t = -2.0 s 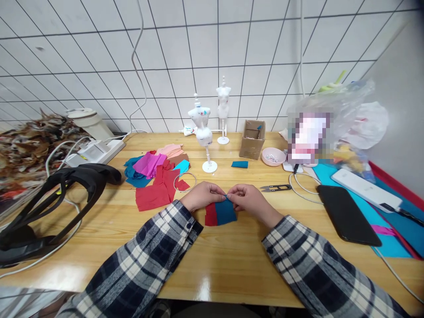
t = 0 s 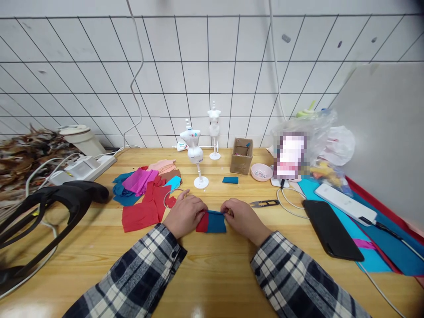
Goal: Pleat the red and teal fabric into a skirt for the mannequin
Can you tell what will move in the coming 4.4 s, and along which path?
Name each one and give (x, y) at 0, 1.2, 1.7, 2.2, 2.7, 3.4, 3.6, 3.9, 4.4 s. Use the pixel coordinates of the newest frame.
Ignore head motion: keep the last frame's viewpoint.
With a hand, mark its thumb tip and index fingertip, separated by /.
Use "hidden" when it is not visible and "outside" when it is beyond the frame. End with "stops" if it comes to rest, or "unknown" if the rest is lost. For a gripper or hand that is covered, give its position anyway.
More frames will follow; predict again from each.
red and teal fabric piece: (212, 222) (213, 223) (213, 220) (209, 216) (208, 213) (207, 214) (207, 213) (208, 211) (211, 212)
left hand: (204, 211)/(207, 213) (213, 220)/(211, 209) (210, 218)/(210, 209) (204, 213)/(207, 211) (204, 211)/(206, 210) (201, 212)/(205, 210) (202, 211)/(205, 210) (205, 209)/(206, 209) (214, 216)/(216, 205)
right hand: (229, 214)/(222, 215) (223, 217)/(221, 214) (222, 215)/(219, 212) (212, 230)/(211, 206) (212, 225)/(212, 203) (212, 225)/(212, 202) (216, 217)/(212, 206) (217, 214)/(216, 211) (222, 209)/(222, 209)

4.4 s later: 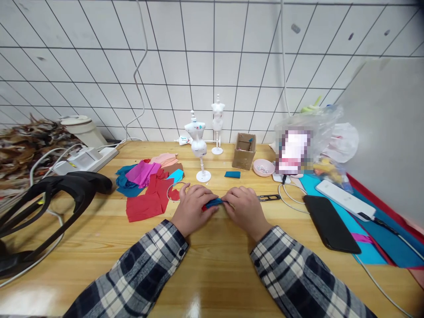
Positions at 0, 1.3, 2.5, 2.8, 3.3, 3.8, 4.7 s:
red and teal fabric piece: (213, 204) (215, 205) (221, 205) (219, 203) (217, 206) (217, 215) (218, 213)
left hand: (216, 208)/(218, 197) (211, 209)/(209, 209) (216, 208)/(217, 210) (217, 215)/(219, 209) (214, 206)/(215, 205) (217, 209)/(215, 211) (211, 210)/(212, 209)
right hand: (224, 201)/(223, 202) (224, 210)/(222, 207) (224, 214)/(222, 208) (226, 210)/(224, 210) (224, 207)/(221, 204) stops

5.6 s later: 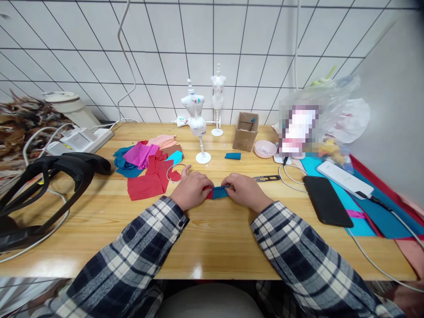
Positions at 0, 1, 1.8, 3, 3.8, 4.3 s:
left hand: (209, 189)/(212, 189) (211, 192)/(212, 193) (217, 194)/(212, 191) (215, 190)/(213, 190) (210, 189)/(212, 190) (214, 193)/(217, 193)

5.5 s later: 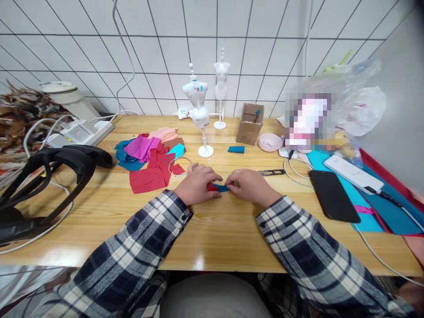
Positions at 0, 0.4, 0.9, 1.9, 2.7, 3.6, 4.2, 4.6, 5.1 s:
red and teal fabric piece: (219, 187) (224, 186) (222, 186) (221, 186) (222, 189) (218, 183) (217, 182) (218, 178) (220, 183)
left hand: (221, 195)/(221, 182) (218, 186)/(218, 188) (218, 186)/(218, 186) (213, 185)/(215, 188) (216, 192)/(217, 190) (215, 187)/(217, 183) (217, 183)/(216, 184) stops
right hand: (230, 184)/(227, 186) (226, 188)/(225, 184) (228, 187)/(224, 184) (234, 185)/(230, 186) (234, 188)/(231, 191) (229, 182)/(224, 177) (229, 179)/(221, 178) (231, 177)/(225, 177) (229, 181)/(225, 175)

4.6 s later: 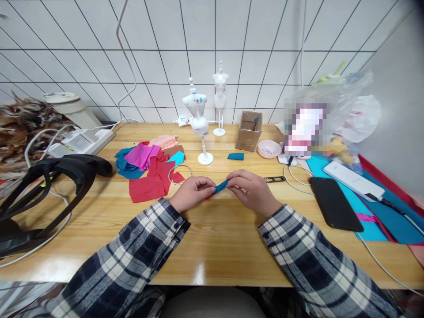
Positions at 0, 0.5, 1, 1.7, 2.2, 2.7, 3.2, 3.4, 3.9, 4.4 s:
thin white tape roll: (180, 174) (180, 174) (180, 174) (182, 175) (204, 167) (213, 181) (205, 182) (204, 183) (207, 185) (189, 169)
left hand: (217, 190)/(216, 192) (214, 191)/(216, 192) (214, 194)/(217, 191) (188, 182)/(184, 180) (200, 180)/(200, 181) (217, 194)/(221, 189) (216, 193)/(217, 189) (217, 192)/(217, 189) (218, 194)/(220, 192) (188, 170)/(190, 174)
right hand: (231, 186)/(226, 186) (230, 190)/(225, 183) (230, 191)/(227, 191) (228, 189)/(225, 184) (232, 182)/(229, 174) (222, 187)/(220, 183) (222, 191)/(218, 181) (221, 191)/(215, 179) (221, 191)/(218, 189) (222, 193)/(223, 198)

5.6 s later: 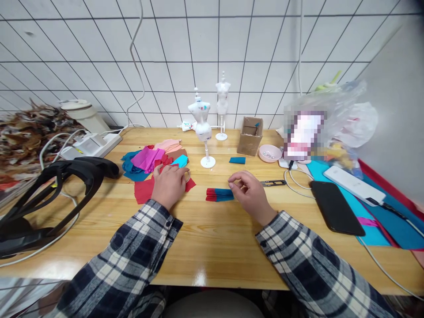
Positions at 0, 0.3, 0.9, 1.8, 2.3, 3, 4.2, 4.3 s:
short white tape strip: (231, 183) (222, 186) (220, 190) stops
left hand: (185, 174)/(189, 171) (209, 182)/(211, 181) (219, 192)/(219, 197) (215, 189)/(226, 191) (220, 193)/(225, 195) (220, 193)/(225, 195) (217, 194)/(219, 197) (217, 193)/(219, 197)
right hand: (232, 184)/(230, 182) (225, 187)/(226, 189) (223, 190)/(226, 185) (225, 191)/(223, 191) (225, 190)/(223, 193) (225, 190)/(224, 193) (221, 193)/(218, 195) (221, 193)/(219, 194)

